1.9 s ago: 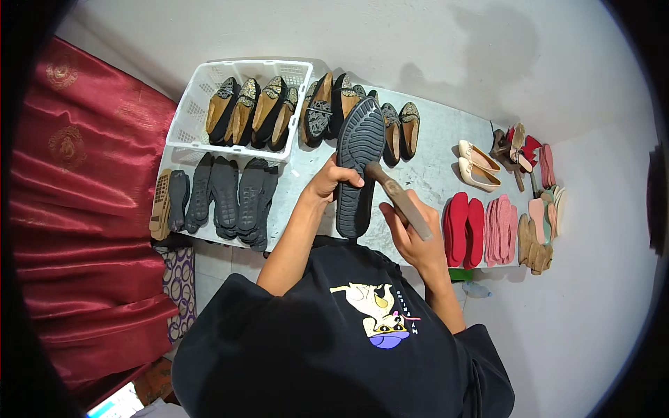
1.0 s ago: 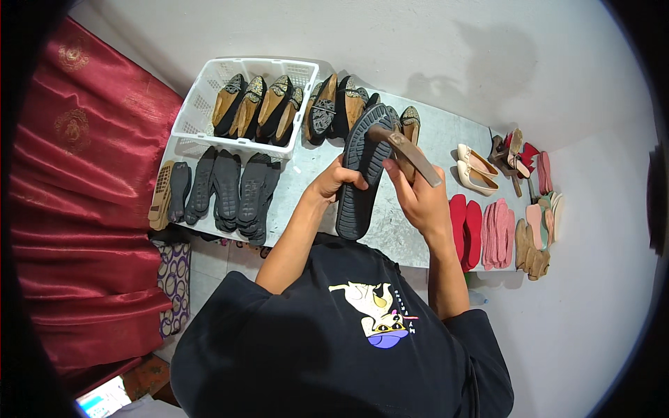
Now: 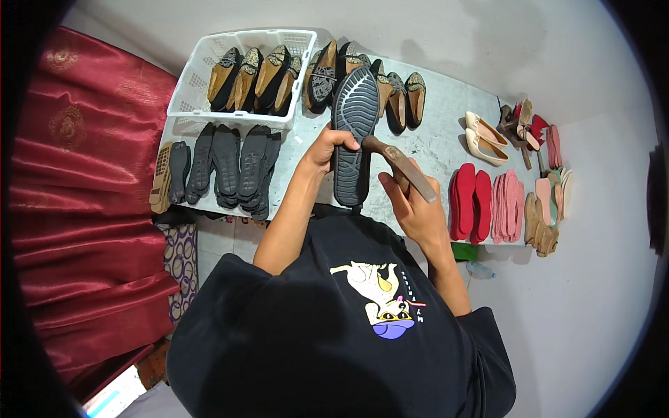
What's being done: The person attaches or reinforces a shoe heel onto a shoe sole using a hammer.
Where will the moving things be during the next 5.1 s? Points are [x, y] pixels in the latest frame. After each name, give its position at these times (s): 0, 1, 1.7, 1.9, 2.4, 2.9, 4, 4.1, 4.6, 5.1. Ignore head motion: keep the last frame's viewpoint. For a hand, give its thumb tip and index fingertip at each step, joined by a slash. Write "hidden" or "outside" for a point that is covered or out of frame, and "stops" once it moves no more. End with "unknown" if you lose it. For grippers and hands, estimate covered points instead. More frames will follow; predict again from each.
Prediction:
black loafer with gold pattern on a wooden last: [353, 138] [352, 128] [349, 106] [346, 105] [347, 113] [357, 120] [361, 130] [361, 130] [365, 138] [359, 134]
hammer with wooden handle: [403, 182] [380, 205] [380, 205] [382, 208] [395, 202] [392, 191] [426, 137] [427, 132] [432, 117] [409, 144]
left hand: [350, 146]/[364, 128] [354, 136]/[359, 117] [349, 113]/[352, 109] [345, 112]/[348, 108] [346, 118]/[353, 104] [357, 126]/[363, 111] [356, 142]/[372, 122] [356, 140]/[371, 120] [360, 149]/[375, 133] [354, 145]/[369, 122]
right hand: [385, 177]/[393, 175] [361, 205]/[372, 197] [359, 211]/[377, 207] [361, 214]/[379, 210] [373, 203]/[382, 196] [371, 190]/[379, 189] [412, 124]/[415, 120] [411, 116]/[414, 112] [414, 97]/[418, 102] [392, 133]/[395, 119]

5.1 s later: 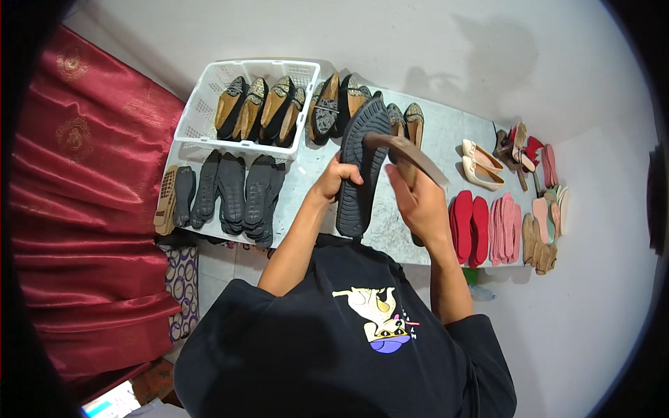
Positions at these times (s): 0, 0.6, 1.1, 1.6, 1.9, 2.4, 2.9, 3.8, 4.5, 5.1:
black loafer with gold pattern on a wooden last: [362, 167] [351, 159] [347, 151] [356, 154] [359, 156] [361, 163] [370, 171] [352, 163] [350, 164] [360, 168]
hammer with wooden handle: [409, 178] [400, 218] [390, 234] [392, 227] [390, 218] [409, 202] [397, 189] [403, 182] [422, 183] [441, 152]
left hand: [357, 177]/[371, 155] [344, 169]/[355, 155] [342, 154]/[350, 156] [353, 166]/[359, 147] [363, 157]/[364, 141] [362, 155]/[367, 148] [373, 187]/[380, 163] [354, 174]/[365, 150] [349, 173]/[361, 154] [360, 175]/[371, 157]
right hand: [393, 168]/[396, 154] [384, 212]/[392, 216] [379, 236]/[387, 237] [376, 226]/[385, 227] [379, 222]/[387, 223] [393, 197]/[397, 183] [379, 190]/[384, 186] [388, 182]/[389, 166] [407, 164]/[410, 179] [429, 124]/[427, 149]

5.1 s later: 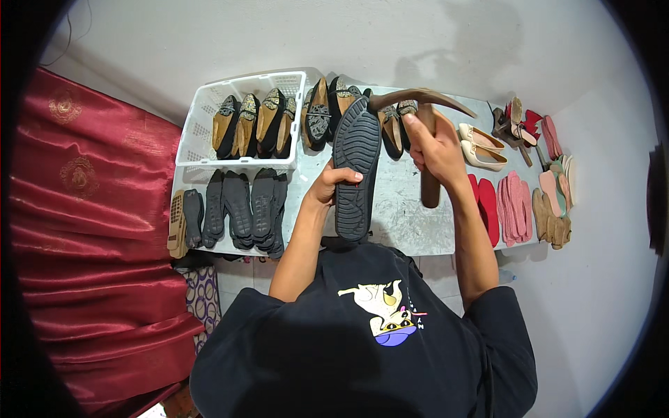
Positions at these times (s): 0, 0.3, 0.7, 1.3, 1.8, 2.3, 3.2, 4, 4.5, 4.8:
black loafer with gold pattern on a wooden last: [355, 168] [357, 168] [354, 168] [336, 158] [329, 166] [347, 175] [361, 184] [343, 164] [348, 149] [351, 147]
hammer with wooden handle: [428, 141] [407, 135] [394, 172] [363, 228] [357, 255] [390, 204] [387, 218] stops
left hand: [356, 176]/[365, 156] [359, 174]/[367, 157] [353, 169]/[362, 157] [339, 162]/[340, 154] [327, 167]/[333, 160] [345, 183]/[354, 171] [362, 196]/[365, 175] [338, 164]/[350, 165] [347, 147]/[364, 147] [326, 128]/[364, 131]
right hand: [414, 115]/[416, 140] [395, 136]/[390, 115] [380, 177]/[385, 171] [362, 230]/[368, 231] [346, 260]/[353, 253] [387, 207]/[391, 204] [391, 184]/[397, 167] [347, 212]/[357, 169] [340, 186]/[361, 138] [344, 184]/[363, 139]

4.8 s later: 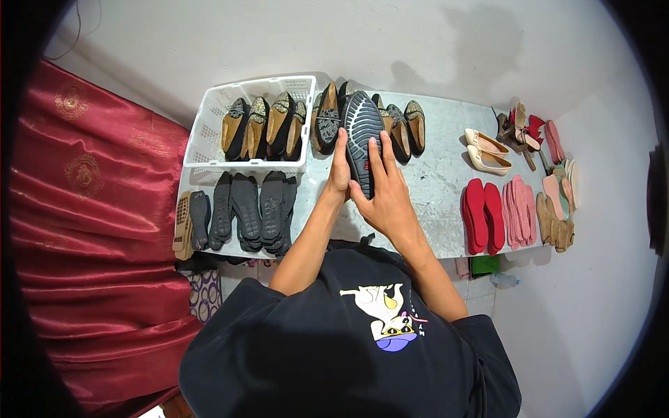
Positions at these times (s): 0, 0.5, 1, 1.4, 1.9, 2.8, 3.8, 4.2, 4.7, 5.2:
black loafer with gold pattern on a wooden last: [364, 148] [362, 151] [372, 151] [379, 154] [384, 155] [348, 168] [220, 206] [198, 169] [200, 144] [216, 125]
left hand: [339, 129]/[376, 133] [332, 126]/[375, 130] [336, 88]/[379, 96] [352, 96]/[372, 100] [368, 94]/[372, 100] [341, 117]/[328, 121] [214, 162]/[216, 155] [199, 126]/[202, 123] [206, 108]/[210, 109] [226, 102]/[228, 95]
right hand: [357, 184]/[376, 140] [360, 185]/[376, 140] [376, 169]/[386, 127] [399, 158]/[386, 135] [411, 159]/[377, 145] [373, 206]/[365, 190] [219, 260]/[245, 229] [185, 210]/[211, 193] [182, 177]/[216, 161] [198, 153]/[224, 136]

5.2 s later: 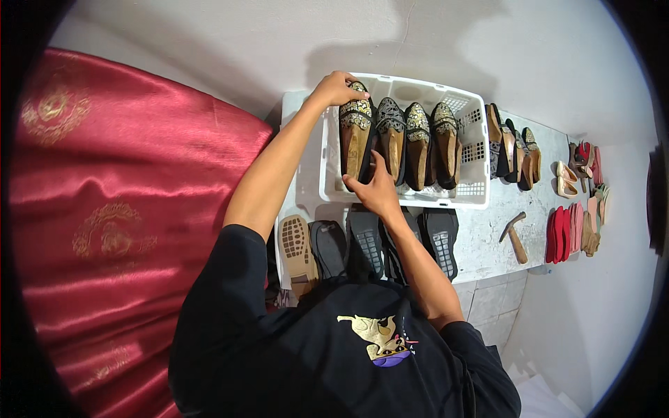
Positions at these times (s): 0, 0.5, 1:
black loafer with gold pattern on a wooden last: [356, 133] [355, 144] [350, 147]
left hand: [368, 99]/[355, 85] [362, 114]/[354, 108] [356, 113]/[355, 108]

